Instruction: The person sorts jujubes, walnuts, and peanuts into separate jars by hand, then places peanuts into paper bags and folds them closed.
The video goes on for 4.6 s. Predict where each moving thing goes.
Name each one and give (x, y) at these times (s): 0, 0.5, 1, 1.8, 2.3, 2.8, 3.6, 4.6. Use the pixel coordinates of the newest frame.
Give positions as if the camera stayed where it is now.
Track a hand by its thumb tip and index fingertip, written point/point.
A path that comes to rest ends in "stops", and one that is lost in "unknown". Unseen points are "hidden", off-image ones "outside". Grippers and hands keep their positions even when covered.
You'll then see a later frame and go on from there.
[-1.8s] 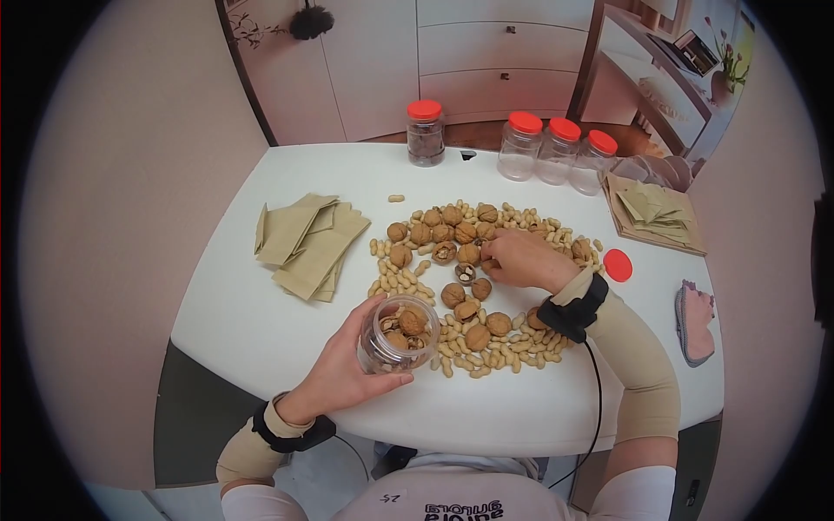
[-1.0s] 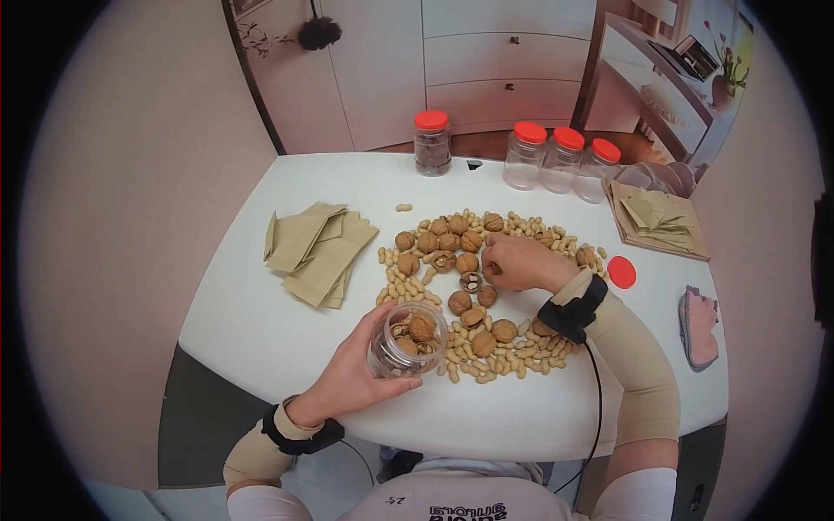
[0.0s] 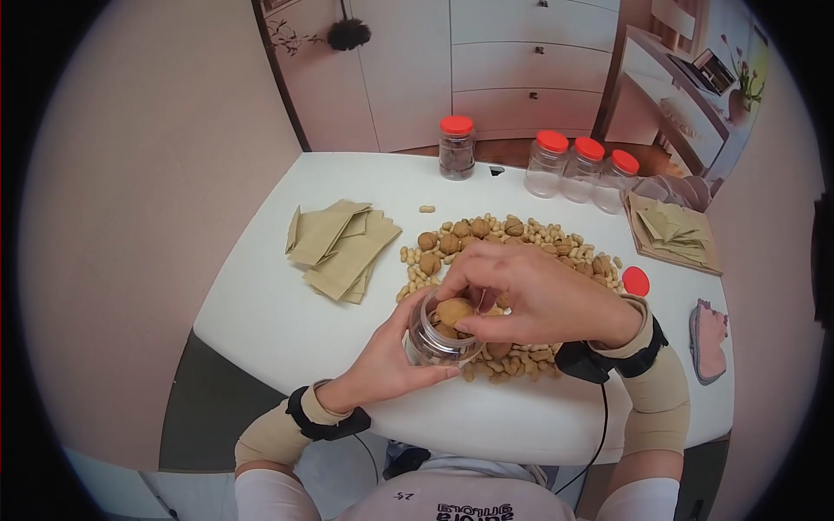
clear plastic jar: (442, 332) (435, 317) (448, 318) (451, 391) (475, 347) (497, 303) (518, 165) (501, 164)
red jar lid: (635, 280) (635, 280) (633, 279) (537, 370) (549, 374) (567, 283) (535, 126) (504, 137)
left hand: (454, 374)/(436, 286) (443, 352)/(428, 273) (459, 346)/(445, 272) (432, 373)/(507, 355) unknown
right hand: (465, 322)/(449, 301) (637, 262)/(639, 241) (628, 291)/(632, 267) (558, 400)/(510, 338) (559, 409)/(522, 343) (563, 341)/(540, 253) (580, 193)/(580, 173) (570, 249)/(547, 233)

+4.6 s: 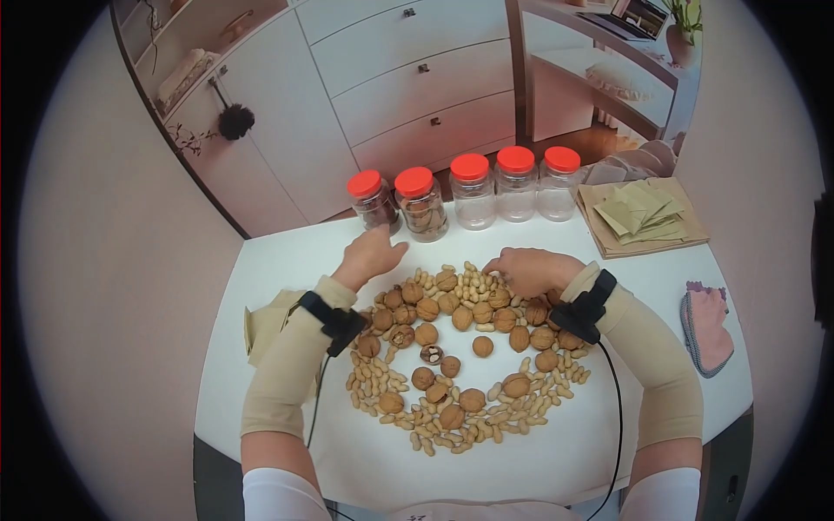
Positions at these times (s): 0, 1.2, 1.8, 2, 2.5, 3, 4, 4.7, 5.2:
clear plastic jar: (473, 198) (473, 198) (473, 198) (473, 198) (473, 198) (473, 198) (470, 200) (472, 226) (417, 330)
red jar lid: (469, 165) (469, 165) (469, 165) (469, 165) (469, 165) (469, 165) (460, 165) (462, 191) (417, 317)
pile of peanuts and walnuts: (469, 352) (450, 356) (460, 368) (461, 367) (470, 366) (458, 374) stops
left hand: (406, 247)/(382, 235) (393, 295)/(403, 288) (350, 336)/(363, 321) (373, 332)/(388, 319) (411, 282)/(425, 266) (331, 307)/(344, 298) (366, 354)/(366, 322) (363, 336)/(358, 297) (426, 380)/(386, 291)
right hand: (517, 285)/(489, 273) (454, 292)/(432, 280) (530, 267)/(505, 251) (540, 280)/(517, 266) (569, 292)/(549, 278) (523, 264)/(502, 250) (454, 179)/(464, 158) (458, 208)/(478, 176) (419, 343)/(429, 276)

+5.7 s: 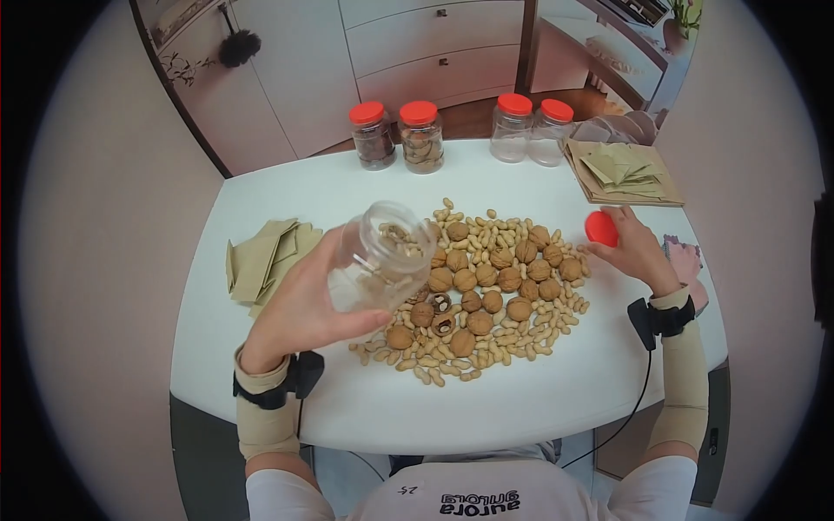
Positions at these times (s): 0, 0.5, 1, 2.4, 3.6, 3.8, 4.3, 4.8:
clear plastic jar: (378, 264) (361, 358) (377, 353) (376, 349) (368, 348) (367, 347) (350, 351) (329, 350)
red jar lid: (601, 229) (589, 238) (594, 245) stops
cracked walnut: (440, 302) (440, 302) hidden (417, 296) hidden hidden hidden hidden
cracked walnut: (443, 324) (443, 324) (443, 323) (419, 316) hidden hidden hidden hidden
cracked walnut: (414, 291) (414, 291) (414, 291) hidden (418, 292) (387, 301) hidden hidden
walnut: hidden (415, 269) (415, 269) hidden hidden hidden hidden (390, 273)
left hand: (385, 317)/(364, 224) (361, 402)/(338, 327) (379, 394)/(352, 321) (378, 390)/(348, 316) (371, 391)/(336, 319) (369, 390)/(335, 318) (362, 395)/(326, 324) (350, 389)/(305, 317)
right hand: (590, 246)/(603, 209) (582, 244)/(592, 208) (446, 325)/(431, 296) (426, 309)/(412, 289) (433, 301)/(407, 286) (401, 315)/(381, 289) (402, 258)/(395, 251) (409, 279)/(395, 270)

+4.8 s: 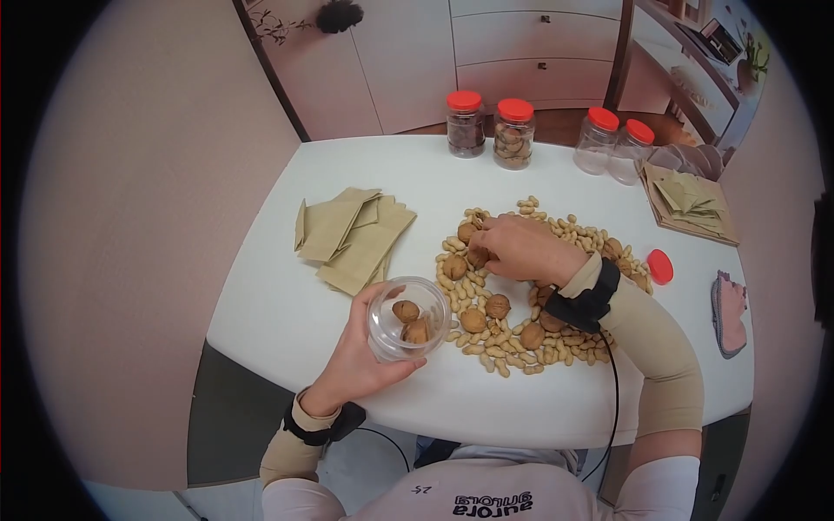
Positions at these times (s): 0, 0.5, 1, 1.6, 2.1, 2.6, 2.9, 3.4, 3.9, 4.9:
right hand: (495, 265)/(481, 254) (490, 267)/(475, 251) (484, 257)/(475, 242) (443, 268)/(435, 245) (495, 217)/(480, 199) (491, 225)/(482, 216) (504, 227)/(494, 215) (513, 230)/(499, 215) (505, 313)/(488, 299) (545, 235)/(536, 224)

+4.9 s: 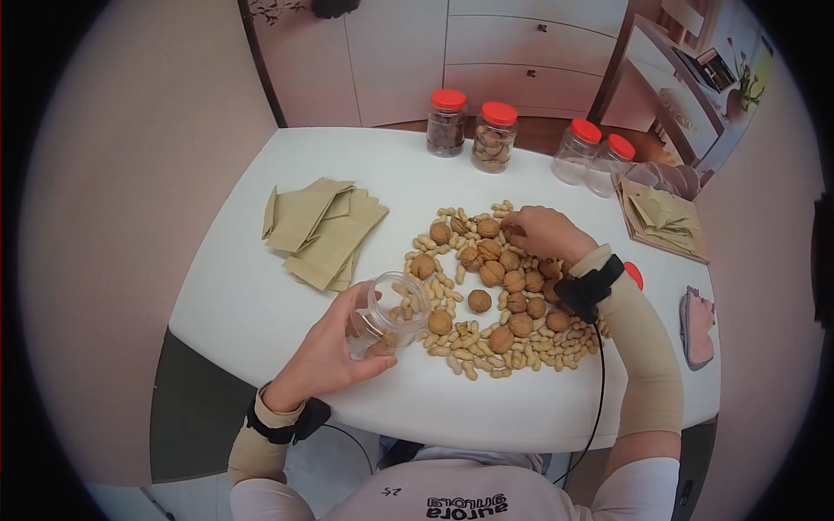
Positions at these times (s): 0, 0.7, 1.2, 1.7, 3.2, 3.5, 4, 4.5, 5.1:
clear plastic jar: (388, 317) (391, 320) (385, 327) (391, 329) hidden (398, 330) (417, 351) (433, 357) (432, 360)
walnut: (513, 231) (403, 300) (394, 330) (396, 327) hidden hidden hidden hidden hidden
walnut: (500, 339) (500, 339) (500, 339) (504, 340) hidden hidden (509, 317) hidden hidden
right hand: (518, 240)/(510, 229) (435, 302)/(418, 279) (503, 291)/(495, 275) (511, 343)/(500, 331) (543, 317)/(530, 303) (537, 311)/(524, 298) (520, 335)/(516, 306) (546, 310)/(543, 291) (526, 336)/(524, 317)

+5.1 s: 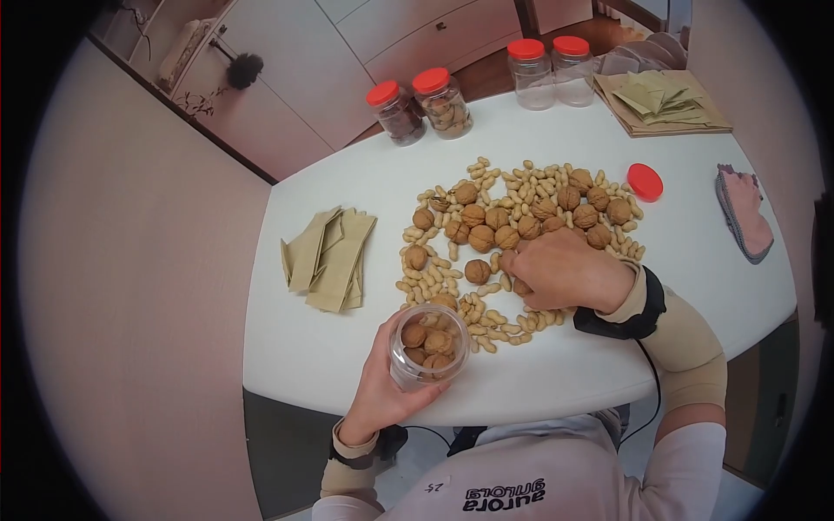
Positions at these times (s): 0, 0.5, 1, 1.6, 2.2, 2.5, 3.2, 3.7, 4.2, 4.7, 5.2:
clear plastic jar: (427, 348) (438, 345) (429, 342) (438, 347) (450, 347) (450, 350) (441, 353) (436, 355) (440, 356) (449, 355) (435, 355)
walnut: (523, 284) (421, 333) hidden hidden hidden hidden hidden hidden hidden hidden hidden
walnut: hidden (566, 261) (566, 261) (550, 252) (458, 332) (451, 333) hidden hidden hidden hidden hidden
walnut: hidden hidden (507, 261) (507, 261) (507, 261) (500, 263) (465, 305) (437, 337) (439, 340) hidden hidden
left hand: (447, 385)/(410, 309) (455, 384)/(417, 306) (449, 381)/(414, 307) (454, 387)/(421, 308) (465, 391)/(435, 307) (465, 393)/(433, 309) unknown
right hand: (533, 292)/(525, 272) (465, 331)/(438, 302) (583, 235)/(582, 227) (556, 262)/(547, 245) (516, 247)/(489, 234) (524, 270)/(504, 267) (490, 301)/(464, 283) (570, 160)/(558, 145) (590, 175)/(579, 159) (492, 185)/(483, 174) (442, 199)/(435, 199)

